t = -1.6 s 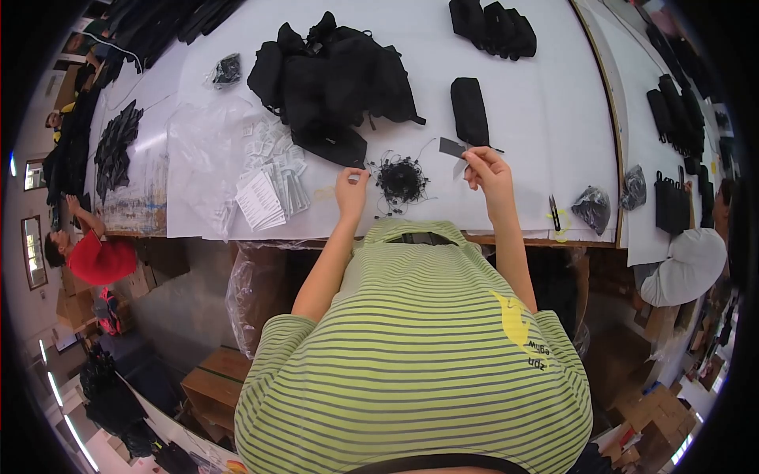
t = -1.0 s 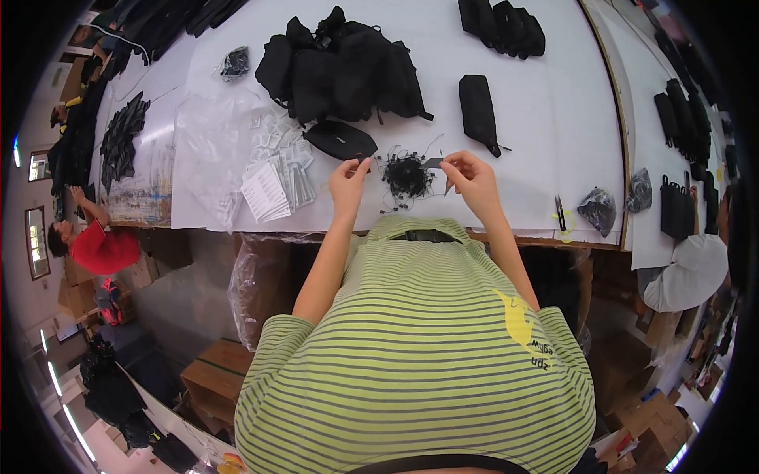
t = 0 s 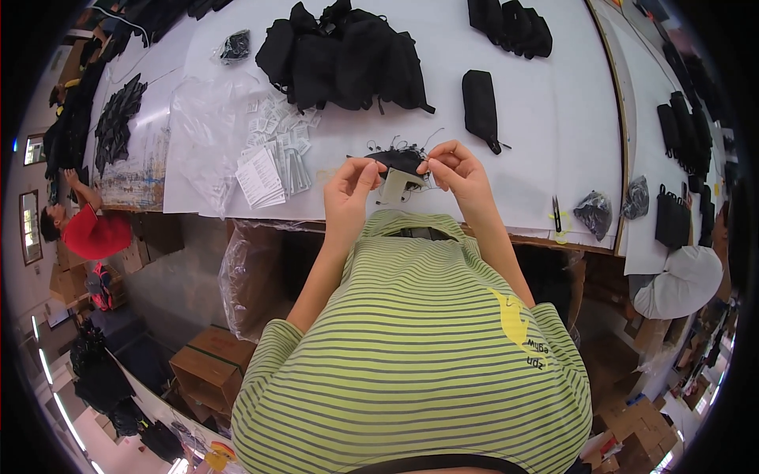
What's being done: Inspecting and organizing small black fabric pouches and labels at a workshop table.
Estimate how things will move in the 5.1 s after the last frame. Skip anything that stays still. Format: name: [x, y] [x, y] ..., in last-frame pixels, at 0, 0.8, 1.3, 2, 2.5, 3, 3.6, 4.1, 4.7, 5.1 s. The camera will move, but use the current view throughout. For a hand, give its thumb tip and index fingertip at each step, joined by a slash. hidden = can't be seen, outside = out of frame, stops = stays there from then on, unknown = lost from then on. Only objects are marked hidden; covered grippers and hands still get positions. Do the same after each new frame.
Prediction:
black fabric zip pouch: [396, 161] [395, 162] [406, 159] [407, 162] [427, 184] [450, 180] [438, 187] [421, 177] [380, 179] [390, 186]
black and white hang tag: [400, 186] hidden hidden [407, 195] [452, 194] [472, 199] [477, 158] hidden hidden hidden
left hand: [370, 165]/[377, 168] [408, 175]/[409, 184] [413, 177]/[406, 181] [404, 168]/[400, 168] [408, 170]/[404, 162] [441, 186]/[435, 173] [420, 202]/[408, 189] [398, 195]/[397, 186] [372, 217]/[384, 189] [363, 213]/[375, 184]
right hand: [431, 161]/[432, 157] [420, 171]/[419, 164] [418, 172]/[415, 167] [420, 162]/[416, 159] [463, 154]/[459, 148] [499, 161]/[498, 154] [523, 137]/[524, 131] [520, 148]/[517, 142] [429, 196]/[425, 184] [438, 195]/[424, 184]

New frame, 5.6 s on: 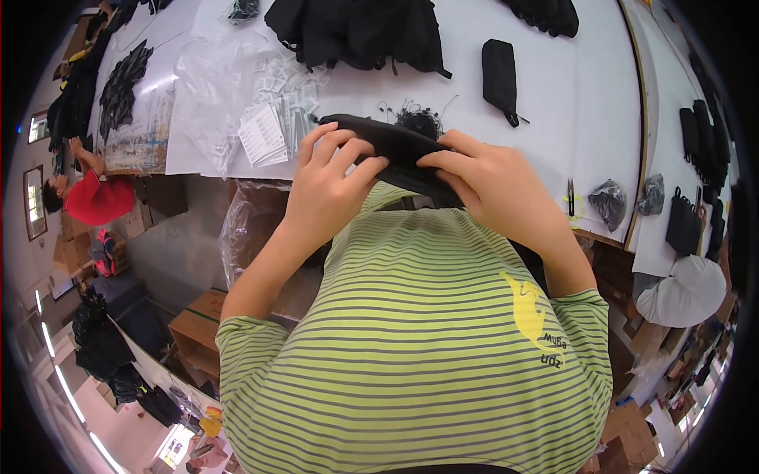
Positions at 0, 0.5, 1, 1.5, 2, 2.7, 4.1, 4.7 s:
black fabric zip pouch: [397, 154] [395, 179] [402, 168] [390, 179] [384, 177] [378, 176] [360, 200] [409, 187]
black and white hang tag: hidden hidden hidden hidden hidden hidden [511, 143] [510, 82]
left hand: [367, 173]/[379, 159] [364, 209]/[380, 207] [374, 197]/[386, 177] [379, 200]/[387, 190] [375, 198]/[382, 189] [363, 201]/[370, 187] [334, 213]/[331, 202] [388, 206]/[389, 186]
right hand: [449, 179]/[436, 170] [434, 171]/[441, 164] [430, 173]/[434, 167] [422, 197]/[421, 192] [422, 197]/[422, 191] [420, 206]/[409, 179] [521, 154]/[518, 142] [508, 84]/[500, 85]

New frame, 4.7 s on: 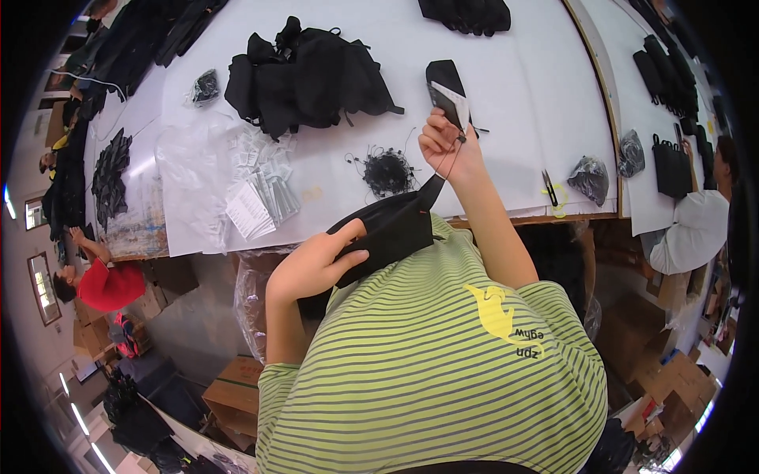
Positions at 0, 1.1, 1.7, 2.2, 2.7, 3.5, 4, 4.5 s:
black fabric zip pouch: [379, 235] [390, 223] [393, 222] [390, 214] [413, 217] [412, 205] [402, 170] [347, 137]
black and white hang tag: [449, 105] [494, 102] [471, 98] [457, 106] hidden hidden hidden hidden
small white desiccant packet: hidden hidden hidden hidden hidden [293, 142] [403, 167] hidden
left hand: [365, 256]/[362, 238] [371, 242]/[368, 227] [375, 241]/[373, 226] [368, 228]/[365, 212] [400, 218]/[397, 209] [302, 147]/[297, 143] [385, 171]/[387, 152] [342, 139]/[337, 124]
right hand: [449, 107]/[441, 112] [495, 94]/[483, 111] [481, 97]/[471, 117] [472, 98]/[465, 115] [414, 204]/[425, 197] [447, 220]/[457, 212] [424, 184]/[429, 173] [431, 142]/[424, 136]

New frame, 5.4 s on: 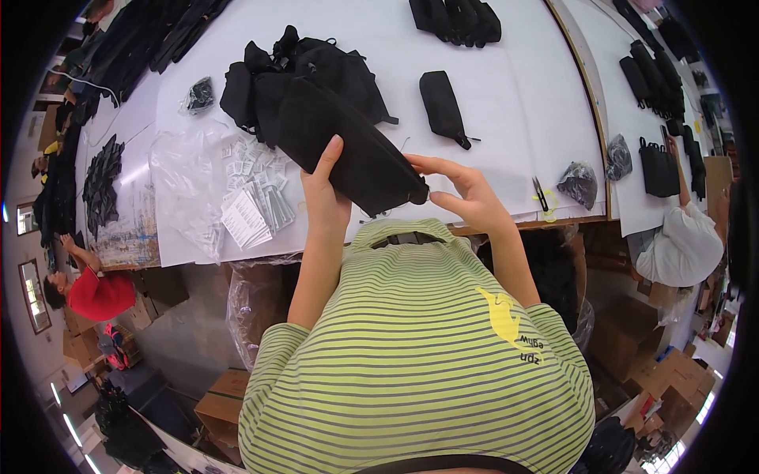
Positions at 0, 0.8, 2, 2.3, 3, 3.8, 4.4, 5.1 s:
black fabric zip pouch: [350, 148] [377, 167] [353, 163] [355, 162] [351, 154] [401, 162] [460, 101] [462, 106]
left hand: [338, 140]/[329, 125] [368, 147]/[382, 143] [346, 151]/[353, 134] [344, 139]/[372, 137] [329, 134]/[357, 132] [364, 164]/[355, 150] [361, 223]/[352, 213] [364, 218]/[357, 217]
right hand: [429, 192]/[411, 161] [409, 160]/[414, 156] [387, 163]/[399, 159] [374, 181]/[383, 167] [397, 168]/[406, 149] [434, 166]/[432, 155] [459, 133]/[462, 121] [405, 196]/[401, 199]

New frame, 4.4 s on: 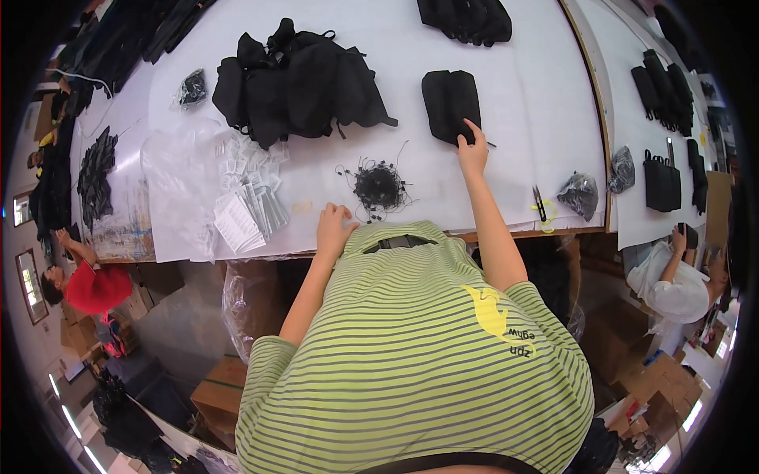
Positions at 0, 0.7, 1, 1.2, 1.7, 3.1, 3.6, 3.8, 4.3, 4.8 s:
black and white hang tag: [236, 225] [236, 225] [236, 225] [236, 225] [236, 219] [377, 205] [380, 219] [387, 210] [394, 160] [435, 175]
black fabric zip pouch: hidden hidden hidden hidden hidden [314, 90] [314, 90] [314, 90] [328, 89] [361, 72]
thin black tag string: hidden [384, 214] [393, 225] [390, 220] [398, 202] [397, 188] [396, 191] [391, 180] hidden hidden
left hand: [355, 224]/[346, 214] [359, 221]/[352, 220] [389, 238]/[384, 238] [381, 243]/[376, 243] [242, 223]/[216, 229] [388, 201]/[386, 196] [385, 188]/[389, 192] [386, 181]/[385, 185] [356, 111]/[345, 117] [351, 120]/[349, 115]
right hand: [460, 136]/[464, 123] [401, 202]/[397, 204] [383, 184]/[374, 194] [410, 161]/[394, 172] [396, 201]/[409, 222] [398, 197]/[404, 201] [401, 197]/[405, 194] [396, 186]/[400, 182] [403, 172]/[410, 177] [436, 171]/[437, 171]

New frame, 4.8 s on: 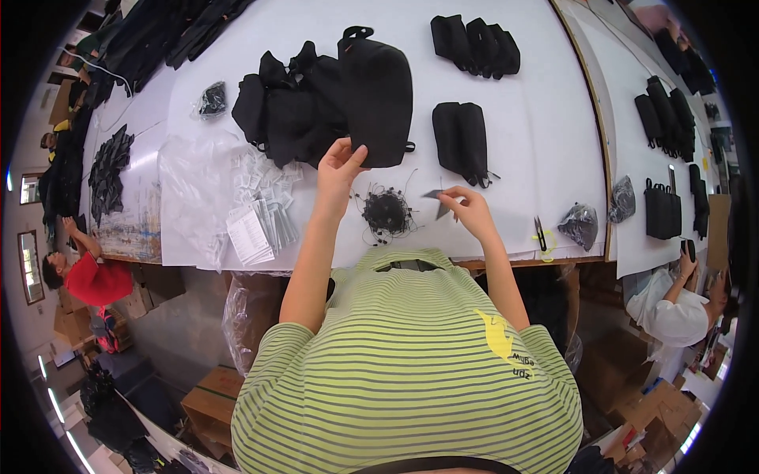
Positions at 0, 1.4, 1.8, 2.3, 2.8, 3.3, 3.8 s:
black and white hang tag: [440, 203] [425, 210] stops
black fabric zip pouch: [376, 102] [417, 160] [407, 176] [405, 194] [397, 215] [418, 223] [497, 201]
left hand: [364, 147]/[363, 141] [321, 168]/[304, 154] [375, 232]/[343, 180] [349, 213]/[349, 187] [356, 203]/[357, 188] [352, 199]/[351, 194] [367, 240]/[356, 231]
right hand: [442, 200]/[442, 200] [454, 166]/[432, 156] [452, 178]/[422, 168] [458, 183]/[427, 178] [435, 195]/[433, 183] [456, 179]/[455, 182] [508, 225]/[520, 221]

